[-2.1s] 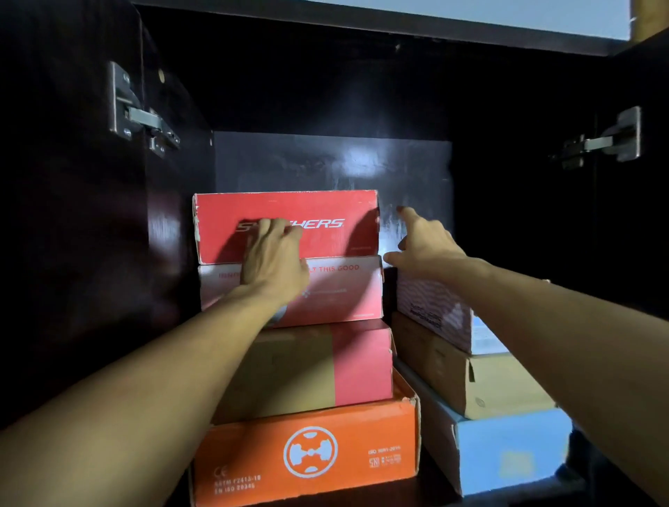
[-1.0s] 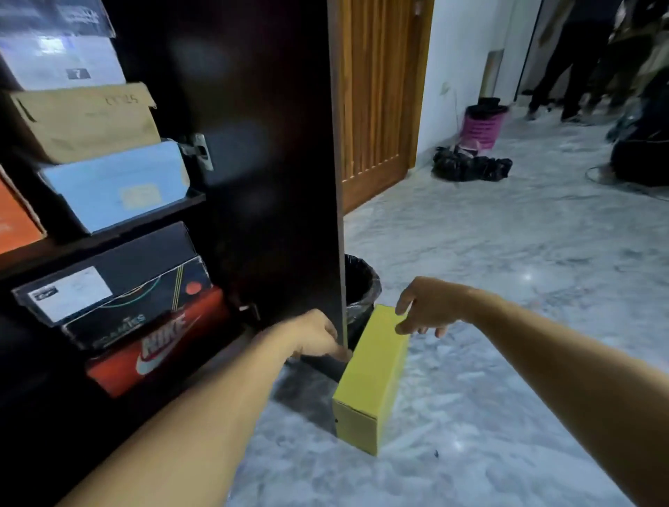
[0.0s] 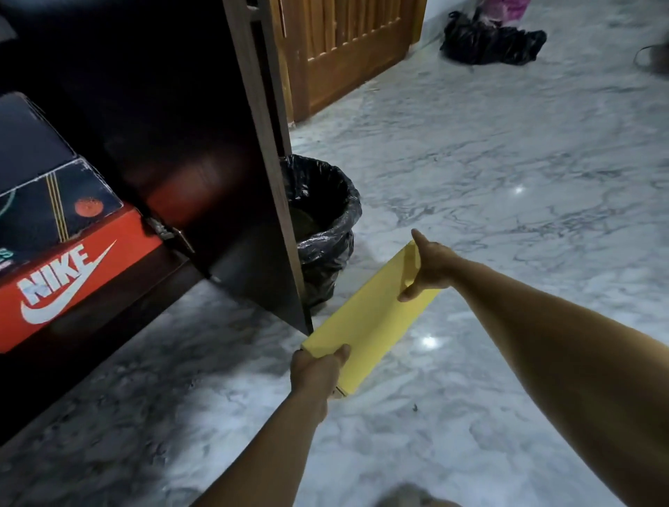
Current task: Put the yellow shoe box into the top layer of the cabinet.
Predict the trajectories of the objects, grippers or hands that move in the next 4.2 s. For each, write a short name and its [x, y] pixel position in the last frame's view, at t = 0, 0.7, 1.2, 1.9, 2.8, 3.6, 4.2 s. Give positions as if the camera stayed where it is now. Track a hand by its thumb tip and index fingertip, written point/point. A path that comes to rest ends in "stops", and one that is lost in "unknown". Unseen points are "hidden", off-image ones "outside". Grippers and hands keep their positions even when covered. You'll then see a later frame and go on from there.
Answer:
yellow shoe box: [371, 317] [400, 412] outside hidden hidden hidden hidden
left hand: [348, 347]/[328, 349] [322, 436]/[283, 374] outside unknown
right hand: [397, 300]/[415, 227] [493, 376]/[489, 329] [405, 422]/[397, 342] unknown

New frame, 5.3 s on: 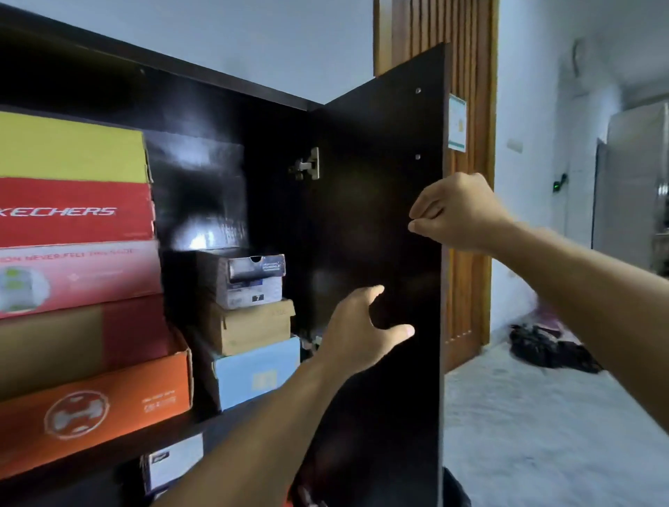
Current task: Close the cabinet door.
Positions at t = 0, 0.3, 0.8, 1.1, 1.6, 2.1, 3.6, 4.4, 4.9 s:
dark wooden cabinet door: [376, 272] [382, 285] [363, 313] [317, 319] [264, 325] [249, 325] [254, 303] stops
dark wooden cabinet door: outside outside outside outside outside outside outside outside [57, 321]
left hand: [413, 326]/[380, 283] [455, 354]/[394, 309] [411, 400]/[366, 362] [321, 423]/[303, 369] [218, 437]/[217, 367] [198, 428]/[177, 344] outside unknown
right hand: [407, 222]/[407, 219] [439, 263]/[439, 247] [404, 277]/[399, 274] [318, 284]/[326, 238] [238, 312]/[224, 232] [214, 308]/[208, 233] outside unknown

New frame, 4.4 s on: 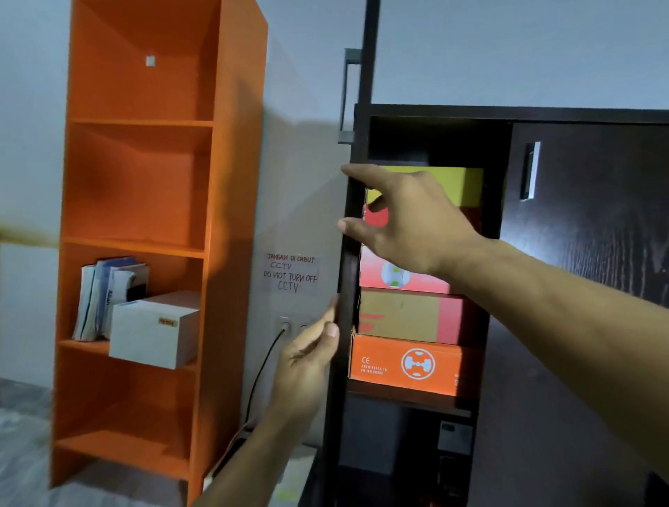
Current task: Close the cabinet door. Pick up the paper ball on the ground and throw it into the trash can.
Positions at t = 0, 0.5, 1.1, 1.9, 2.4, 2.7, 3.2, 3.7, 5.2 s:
dark wooden cabinet door: [350, 261] [407, 298] [397, 289] [391, 292] [393, 301] [394, 314] outside stops
left hand: [338, 328]/[348, 303] [473, 387]/[456, 323] [463, 398]/[464, 327] [420, 383]/[442, 336] [419, 376]/[441, 336] [415, 387]/[440, 342] [462, 487]/[472, 433] outside outside
right hand: [339, 223]/[344, 164] [496, 244]/[501, 194] [484, 285]/[499, 233] [494, 321]/[485, 270] [487, 327]/[484, 275] [488, 331]/[486, 284] [504, 461]/[495, 404] outside outside

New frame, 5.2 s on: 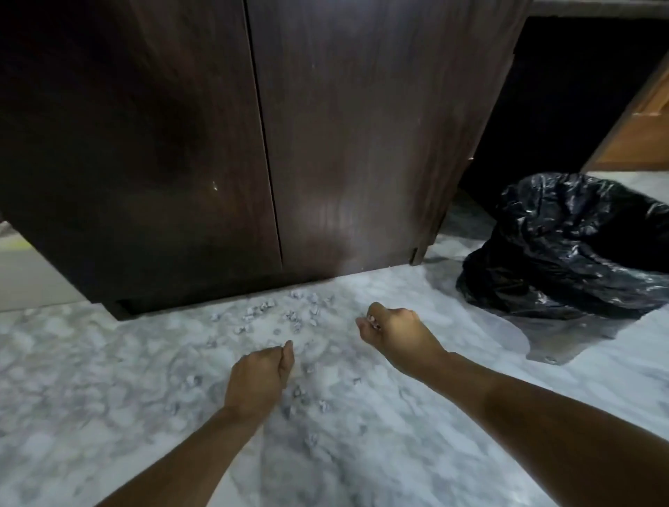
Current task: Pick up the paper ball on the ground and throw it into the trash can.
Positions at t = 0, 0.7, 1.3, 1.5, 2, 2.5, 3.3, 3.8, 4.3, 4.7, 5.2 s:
trash can with black liner: [575, 256] [575, 256] [553, 266] [531, 269] [488, 281] [483, 278] stops
handful of crumpled paper balls: [280, 352] [590, 200] hidden hidden hidden hidden hidden hidden hidden hidden hidden
handful of crumpled paper balls: [372, 321] [656, 175] hidden hidden hidden hidden hidden hidden hidden hidden hidden
handful of crumpled paper balls: hidden hidden hidden hidden hidden [294, 349] [294, 349] [294, 349] [300, 320] [318, 312] [345, 299]
left hand: [289, 343]/[274, 381] [579, 135]/[574, 179] [608, 160]/[558, 196] [564, 189]/[523, 197] [512, 221]/[478, 199] [369, 258]/[346, 215] [240, 407]/[188, 358] [261, 368]/[217, 323] [261, 327]/[265, 308] [251, 330]/[241, 345] [267, 303]/[253, 327]
right hand: [360, 316]/[379, 326] [611, 178]/[618, 206] outside [657, 248]/[658, 239] [602, 263]/[627, 251] [442, 257]/[445, 214] [323, 440]/[347, 340] [274, 391]/[308, 315] [289, 321]/[290, 313] [292, 320]/[309, 330] [326, 286]/[344, 303]

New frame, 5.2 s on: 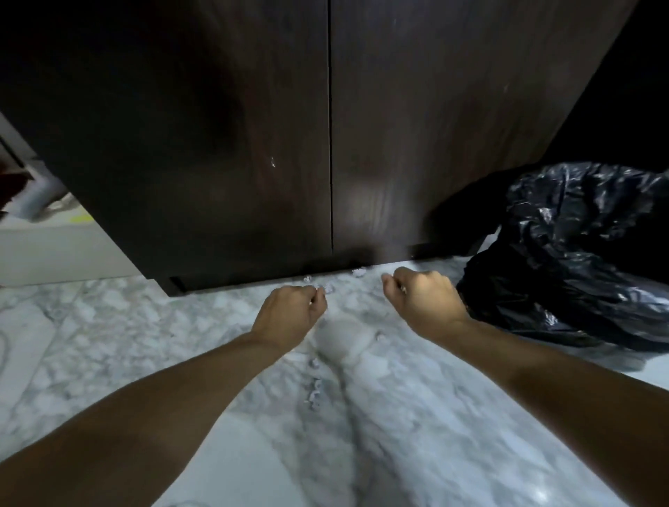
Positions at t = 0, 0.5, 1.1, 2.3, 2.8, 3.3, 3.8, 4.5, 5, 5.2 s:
handful of crumpled paper balls: [314, 302] [485, 167] hidden hidden hidden hidden hidden hidden hidden hidden
handful of crumpled paper balls: [402, 289] [648, 158] hidden hidden hidden hidden hidden hidden hidden hidden
handful of crumpled paper balls: [315, 391] [315, 391] [315, 391] [315, 391] [315, 382] [313, 320] [318, 296] [313, 291] [315, 291] [318, 295]
handful of crumpled paper balls: [360, 272] [360, 272] [360, 272] [360, 272] [360, 272] [360, 272] [347, 283] [329, 299] hidden hidden
left hand: [319, 289]/[305, 313] [520, 149]/[477, 185] [633, 224]/[622, 239] [326, 418]/[279, 332] [341, 380]/[288, 320] [326, 317]/[289, 282] [315, 295]/[308, 273] [301, 300]/[304, 284] [300, 301]/[304, 286] [316, 300]/[317, 277]
right hand: [384, 274]/[403, 293] [628, 135]/[651, 184] [667, 225]/[668, 217] [375, 378]/[393, 315] [362, 363]/[386, 310] [350, 317]/[371, 276] [335, 295]/[341, 272] [318, 302]/[321, 281] [346, 294]/[345, 296] [355, 299]/[359, 304]

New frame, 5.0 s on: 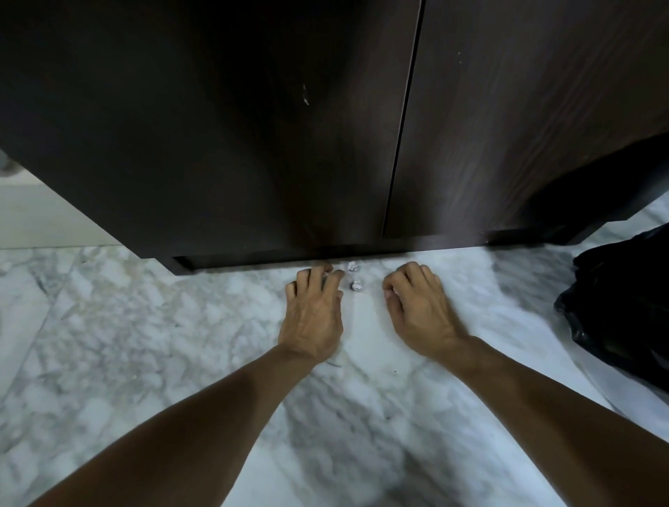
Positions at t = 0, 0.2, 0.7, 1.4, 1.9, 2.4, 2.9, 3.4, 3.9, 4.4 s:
handful of crumpled paper balls: [352, 279] [357, 285] hidden hidden hidden hidden hidden hidden outside hidden
left hand: [333, 293]/[339, 273] [354, 294]/[356, 264] [362, 294]/[344, 317] [391, 222]/[363, 277] [374, 308]/[350, 351] [361, 304]/[340, 347] [590, 141]/[551, 225] outside outside outside
right hand: [393, 290]/[392, 291] [407, 300]/[411, 305] [398, 303]/[419, 323] [504, 241]/[522, 295] [451, 336]/[473, 350] [474, 354]/[457, 342] outside outside outside outside

